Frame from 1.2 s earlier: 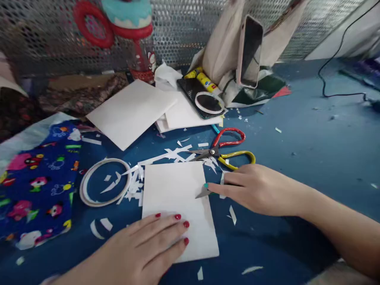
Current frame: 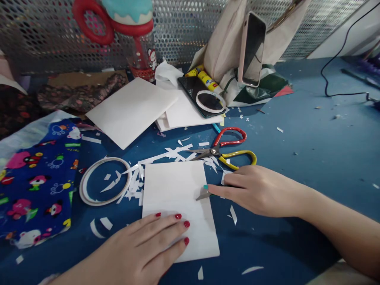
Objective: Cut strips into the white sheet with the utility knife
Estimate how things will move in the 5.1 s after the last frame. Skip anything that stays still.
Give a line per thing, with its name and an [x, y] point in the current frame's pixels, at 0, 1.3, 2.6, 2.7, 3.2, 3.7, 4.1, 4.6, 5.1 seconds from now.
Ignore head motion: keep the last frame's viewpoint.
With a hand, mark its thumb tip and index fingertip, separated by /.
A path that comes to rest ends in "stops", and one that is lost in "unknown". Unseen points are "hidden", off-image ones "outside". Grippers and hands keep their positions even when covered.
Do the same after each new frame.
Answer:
left hand: [172, 258]/[187, 247] [168, 254]/[185, 244] [175, 256]/[186, 232] stops
right hand: [229, 189]/[206, 187] [223, 192]/[200, 189] [218, 194]/[201, 191] [220, 192]/[202, 190] [226, 189]/[210, 188] [221, 191]/[206, 189] [219, 194]/[204, 191] [217, 199]/[204, 193] [215, 200]/[202, 195]

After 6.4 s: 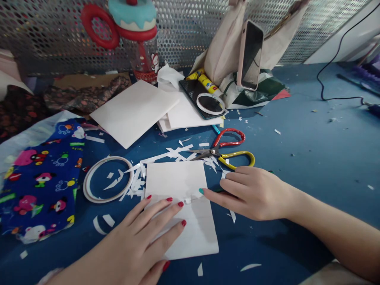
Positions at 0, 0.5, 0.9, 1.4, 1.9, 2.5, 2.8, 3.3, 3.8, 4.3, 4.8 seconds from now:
left hand: [173, 252]/[186, 230] [158, 239]/[186, 228] [151, 243]/[185, 228] [149, 246]/[186, 225] [151, 247]/[185, 220] stops

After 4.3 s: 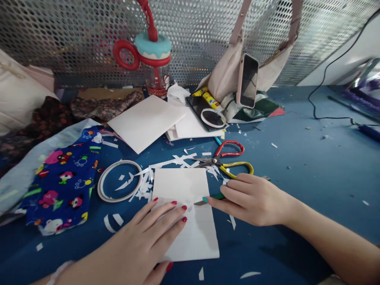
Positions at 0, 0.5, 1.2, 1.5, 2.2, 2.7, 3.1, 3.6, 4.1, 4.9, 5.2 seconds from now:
green utility knife: [220, 196] [218, 198] [220, 197] [221, 195] [216, 196] [215, 197] [214, 198] [216, 195] [214, 193] [210, 189] [202, 185]
left hand: [155, 248]/[189, 224] [156, 247]/[190, 222] [156, 247]/[187, 224] [156, 247]/[188, 223] [156, 246]/[189, 224] [157, 245]/[189, 223] [155, 247]/[188, 223] [164, 247]/[186, 229] [176, 262]/[185, 258] [175, 256]/[189, 240] [177, 253]/[191, 240]
right hand: [219, 200]/[209, 198] [216, 204]/[206, 200] [218, 201]/[210, 199] [220, 199]/[210, 197] [215, 200]/[205, 198] [212, 201]/[204, 198] [212, 202]/[202, 199] [212, 200]/[203, 198] [217, 196]/[201, 193] [208, 195]/[197, 190] [200, 190]/[186, 189]

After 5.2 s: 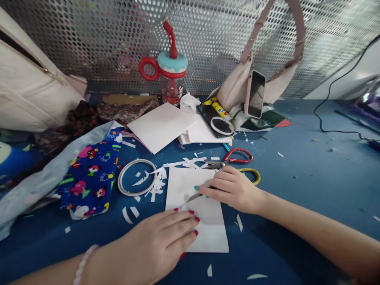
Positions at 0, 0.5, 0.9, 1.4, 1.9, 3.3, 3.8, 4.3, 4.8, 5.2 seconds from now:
green utility knife: [212, 187] [208, 179] [208, 180] [209, 180] [210, 179] [211, 177] stops
right hand: [209, 192]/[197, 190] [206, 180]/[196, 185] [205, 181]/[197, 186] [207, 182]/[198, 187] [209, 179]/[197, 186] [211, 177]/[199, 186] [211, 179]/[200, 186] stops

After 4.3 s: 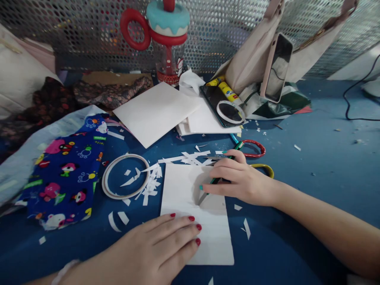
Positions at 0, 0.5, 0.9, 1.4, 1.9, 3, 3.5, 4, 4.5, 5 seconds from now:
green utility knife: [218, 178] [218, 179] [218, 179] [218, 179] [218, 178] [222, 181] [225, 195] [219, 189] [222, 187] [223, 187]
left hand: [184, 255]/[199, 245] [186, 255]/[199, 245] [185, 256]/[199, 245] [185, 254]/[197, 245] [187, 255]/[197, 237] [188, 257]/[197, 244] [187, 259]/[198, 247] stops
right hand: [217, 181]/[204, 189] [217, 182]/[204, 189] [217, 182]/[204, 189] [216, 182]/[204, 190] [217, 183]/[203, 187] [218, 186]/[211, 191] [215, 200]/[211, 205] [214, 192]/[205, 196] [215, 195]/[208, 199] [215, 198]/[208, 199]

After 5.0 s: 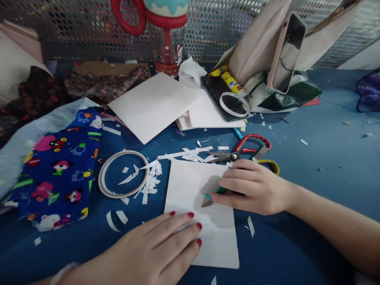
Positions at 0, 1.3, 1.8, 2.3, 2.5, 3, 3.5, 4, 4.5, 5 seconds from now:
right hand: [218, 195]/[210, 197] [219, 195]/[211, 197] [218, 196]/[211, 197] [220, 194]/[211, 196] [221, 194]/[211, 195] [219, 195]/[211, 196] [217, 193]/[209, 195] [215, 192]/[208, 195] [213, 191]/[207, 193] [211, 191]/[204, 192]

